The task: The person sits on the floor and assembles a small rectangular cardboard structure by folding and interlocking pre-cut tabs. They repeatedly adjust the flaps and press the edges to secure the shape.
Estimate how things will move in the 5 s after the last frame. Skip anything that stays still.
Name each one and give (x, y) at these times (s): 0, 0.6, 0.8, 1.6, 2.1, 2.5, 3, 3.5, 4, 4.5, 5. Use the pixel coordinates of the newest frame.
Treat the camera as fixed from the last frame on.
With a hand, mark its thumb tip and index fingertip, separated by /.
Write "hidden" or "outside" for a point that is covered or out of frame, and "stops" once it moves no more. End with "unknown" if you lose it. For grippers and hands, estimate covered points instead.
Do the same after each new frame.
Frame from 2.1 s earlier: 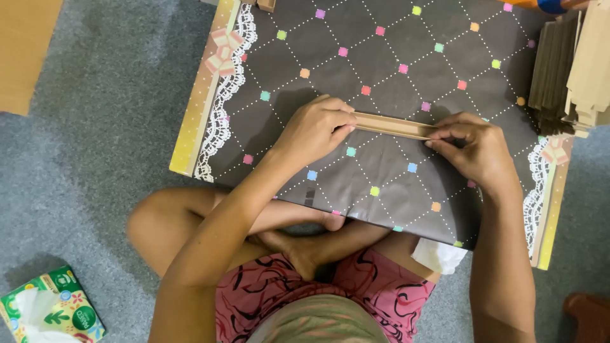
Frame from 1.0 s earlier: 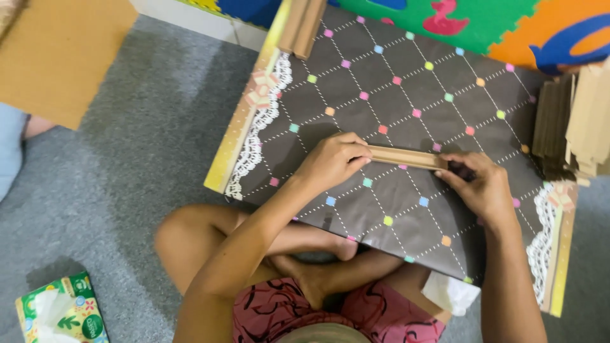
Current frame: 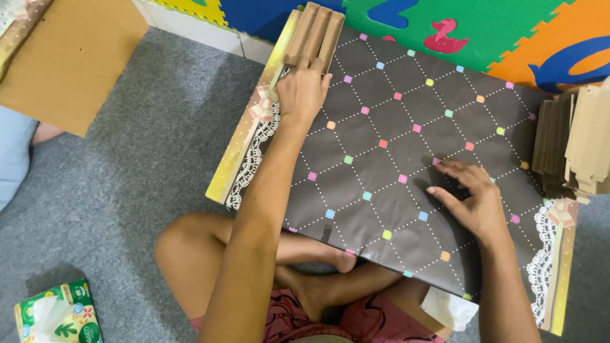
narrow folded cardboard tray: (330, 42) (337, 55) stops
pre-cut cardboard blank with tabs: (591, 133) (591, 133) (591, 133) outside outside (400, 207) (394, 208) (396, 210) (400, 207) stops
left hand: (329, 77)/(317, 65) (348, 80)/(336, 51) (394, 113)/(397, 89) (471, 189)/(482, 178) (435, 185)/(444, 174) (357, 217)/(370, 205) (370, 232)/(375, 226) (372, 230)/(378, 227) (375, 213)/(381, 208) (387, 245)/(393, 221) (390, 243)/(392, 217)
right hand: (430, 192)/(435, 168) (430, 190)/(436, 168) (437, 188)/(444, 171) (573, 152)/(574, 151) outside (425, 235)/(420, 232) (408, 237)/(411, 230) (408, 242)/(411, 230) (412, 231)/(418, 219) (395, 241)/(397, 220) (397, 237)/(399, 222)

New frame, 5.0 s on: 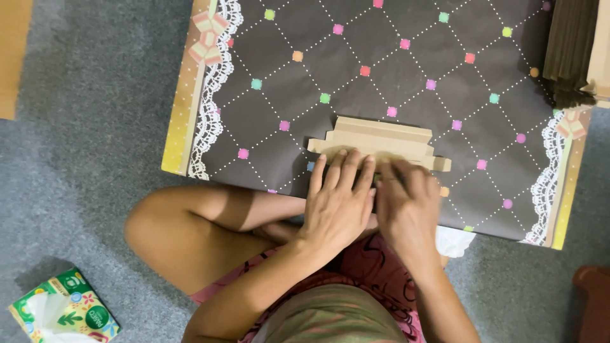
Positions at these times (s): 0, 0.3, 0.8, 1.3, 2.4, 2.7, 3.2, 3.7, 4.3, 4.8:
left hand: (373, 188)/(372, 159) (358, 170)/(361, 162) (359, 162)/(370, 119) (368, 163)/(375, 148) (382, 181)/(376, 139) (369, 182)/(369, 140) (373, 177)/(365, 135) (376, 175)/(365, 132) (375, 173)/(379, 135) (380, 170)/(382, 134)
right hand: (380, 180)/(382, 162) (402, 176)/(402, 164) (403, 169)/(422, 122) (396, 162)/(384, 146) (385, 173)/(397, 141) (394, 178)/(403, 144) (396, 175)/(404, 141) (400, 176)/(408, 143) (389, 168)/(400, 139) (389, 167)/(400, 139)

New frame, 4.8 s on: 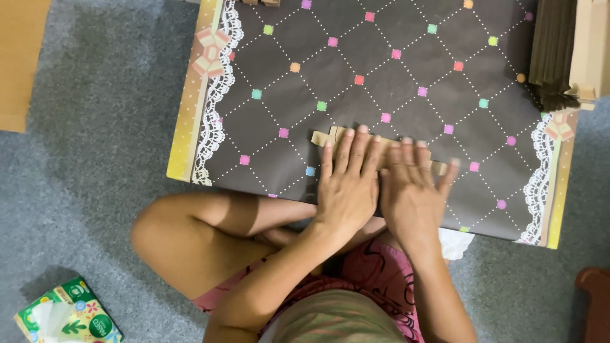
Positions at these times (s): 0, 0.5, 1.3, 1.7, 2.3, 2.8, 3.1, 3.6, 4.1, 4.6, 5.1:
pre-cut cardboard blank with tabs: (381, 152) (382, 151) (382, 152) (374, 154) (375, 146) (367, 150) (362, 154) (368, 138) (373, 135) (379, 129) (377, 124)
left hand: (376, 173)/(376, 138) (380, 178)/(382, 141) (376, 176)/(369, 135) (370, 184)/(381, 153) (383, 176)/(399, 158) (378, 175)/(378, 180) (379, 179)/(384, 179) (346, 165)/(355, 155) (355, 136)/(369, 133) (367, 138)/(369, 132) (369, 169)/(377, 138)
right hand: (384, 170)/(394, 143) (389, 173)/(390, 145) (401, 178)/(415, 147) (450, 185)/(457, 157) (425, 190)/(423, 175) (406, 185)/(411, 174) (395, 161)/(402, 142) (398, 150)/(394, 144) (391, 159)/(391, 133) (401, 146)/(400, 137) (384, 171)/(383, 143)

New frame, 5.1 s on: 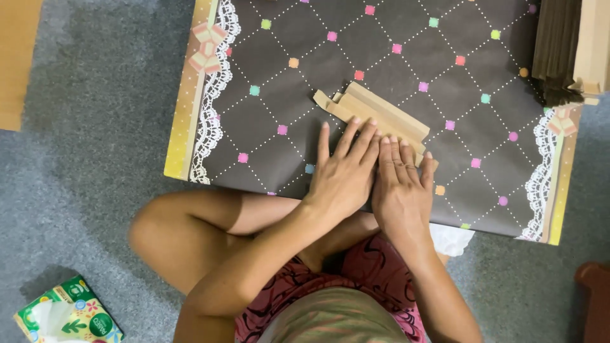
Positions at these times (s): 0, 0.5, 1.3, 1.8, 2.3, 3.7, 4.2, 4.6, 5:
pre-cut cardboard blank with tabs: (378, 121) (380, 122) (380, 120) (378, 120) (383, 121) (387, 139) (385, 136) stops
left hand: (370, 166)/(378, 135) (375, 165)/(371, 129) (370, 163)/(371, 130) (375, 156)/(369, 130) (369, 129)/(372, 125) (357, 121)/(377, 94) (358, 135)/(372, 118) (376, 157)/(377, 123) (368, 158)/(368, 119)
right hand: (386, 168)/(385, 140) (380, 166)/(387, 136) (399, 163)/(405, 132) (406, 158)/(410, 130) (407, 144)/(414, 118) (406, 134)/(411, 126) (388, 152)/(399, 133) (380, 153)/(387, 125) (395, 156)/(406, 129)

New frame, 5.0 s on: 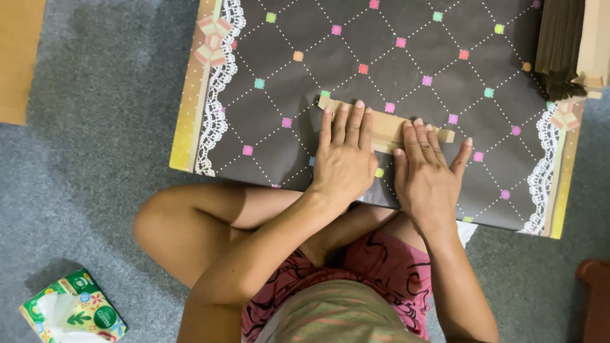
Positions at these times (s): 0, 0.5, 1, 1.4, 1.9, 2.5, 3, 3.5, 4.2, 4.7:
pre-cut cardboard blank with tabs: (386, 128) (388, 127) (387, 127) (390, 130) (385, 127) (384, 115) (388, 112) (387, 118) (386, 114) (391, 115)
left hand: (371, 151)/(371, 113) (384, 149)/(381, 115) (379, 148)/(378, 114) (380, 152)/(373, 115) (378, 164)/(390, 146) (382, 155)/(382, 141) (382, 131)/(382, 91) (342, 145)/(341, 92) (341, 124)/(331, 102) (349, 128)/(352, 110)
right hand: (398, 150)/(409, 123) (390, 142)/(399, 116) (398, 141)/(404, 118) (407, 150)/(416, 124) (405, 144)/(416, 115) (407, 110)/(406, 105) (389, 132)/(403, 101) (457, 150)/(468, 131) (422, 150)/(436, 135) (418, 153)/(436, 131)

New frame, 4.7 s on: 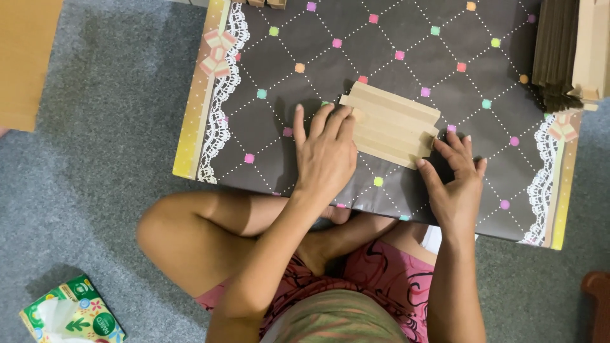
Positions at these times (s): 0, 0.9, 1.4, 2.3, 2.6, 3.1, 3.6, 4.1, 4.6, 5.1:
left hand: (348, 137)/(351, 120) (350, 134)/(356, 118) (351, 135)/(356, 119) (351, 135)/(357, 116) (351, 136)/(358, 117) (350, 137)/(357, 115) (351, 138)/(358, 116) (362, 140)/(378, 123) (355, 141)/(340, 115) (354, 157)/(355, 125)
right hand: (417, 162)/(434, 141) (413, 160)/(432, 131) (407, 158)/(420, 134) (404, 156)/(417, 134) (406, 156)/(420, 133) (400, 154)/(420, 130) (442, 152)/(438, 129) (413, 154)/(412, 136) (438, 153)/(439, 144) (413, 160)/(426, 147)

